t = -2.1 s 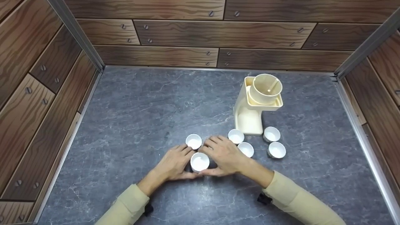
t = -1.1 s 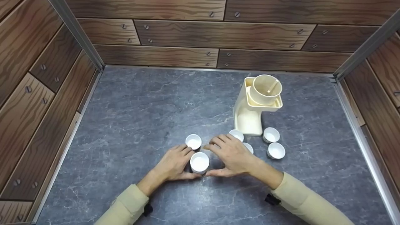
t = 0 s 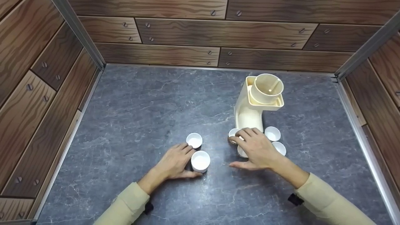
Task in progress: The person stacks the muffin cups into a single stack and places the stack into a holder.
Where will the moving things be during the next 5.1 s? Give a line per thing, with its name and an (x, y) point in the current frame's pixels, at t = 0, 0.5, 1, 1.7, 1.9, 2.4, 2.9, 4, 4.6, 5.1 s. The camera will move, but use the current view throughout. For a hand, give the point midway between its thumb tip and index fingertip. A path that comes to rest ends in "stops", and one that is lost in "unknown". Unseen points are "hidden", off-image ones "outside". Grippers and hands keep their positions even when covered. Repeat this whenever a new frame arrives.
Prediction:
right hand: (234, 154) (243, 150) (247, 150) (249, 151) (249, 151) (250, 151) (250, 152) (249, 153) (246, 153) (242, 153)

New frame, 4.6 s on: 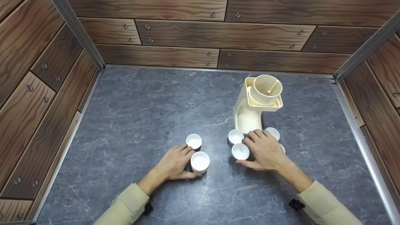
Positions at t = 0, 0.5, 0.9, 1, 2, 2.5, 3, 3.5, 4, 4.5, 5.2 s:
white muffin cup: (241, 152) (237, 151) (233, 151) (231, 151) (220, 152) (215, 154) (209, 156) (205, 157) (202, 157) (201, 158) (200, 160)
right hand: (246, 154) (242, 154) (238, 154) (236, 154) (225, 156) (220, 157) (215, 159) (211, 160) (208, 159) (207, 160) (206, 162)

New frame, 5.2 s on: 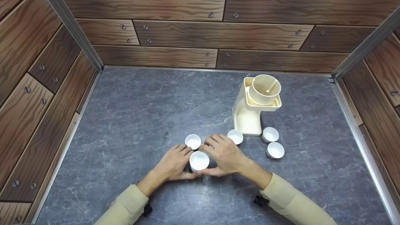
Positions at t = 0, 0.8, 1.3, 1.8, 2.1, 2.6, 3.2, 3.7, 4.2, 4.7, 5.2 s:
right hand: (205, 162) (206, 163) (210, 163) (221, 160) (227, 155) (235, 147) (238, 142) stops

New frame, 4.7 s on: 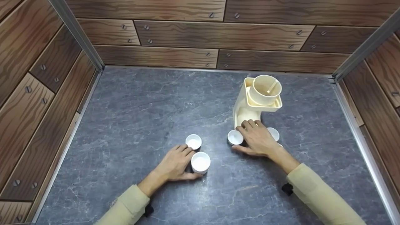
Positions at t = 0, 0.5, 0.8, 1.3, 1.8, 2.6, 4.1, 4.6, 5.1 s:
white muffin cup: (235, 137) (235, 138) (236, 139) (236, 140) (234, 141) (232, 144) (221, 148) (217, 151) (211, 156)
right hand: (240, 141) (240, 141) (241, 142) (241, 142) (239, 144) (236, 146) (227, 151) (222, 154) (216, 159)

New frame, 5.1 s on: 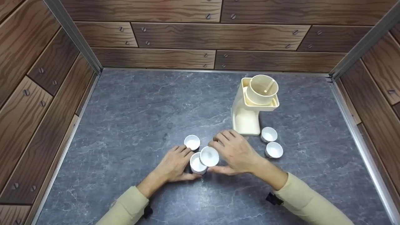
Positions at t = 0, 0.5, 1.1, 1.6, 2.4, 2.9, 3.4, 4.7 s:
white muffin cup: (209, 156) (205, 158) (202, 159) (200, 161) stops
right hand: (215, 159) (210, 160) (208, 161) (206, 162) (205, 163) (206, 163) (219, 160) (251, 145)

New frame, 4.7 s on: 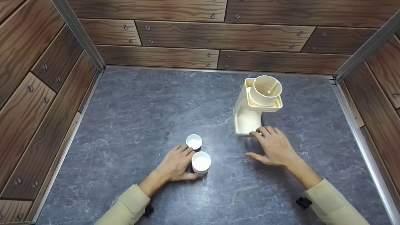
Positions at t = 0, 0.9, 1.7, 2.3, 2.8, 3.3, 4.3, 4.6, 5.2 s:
white muffin cup: (271, 136) (271, 136) (271, 136) (270, 136) (269, 136) (267, 137) (258, 142) (254, 144) (248, 145)
right hand: (253, 146) (268, 137) (274, 137) (274, 138) (273, 137) (270, 138) (261, 143) (257, 145) (251, 146)

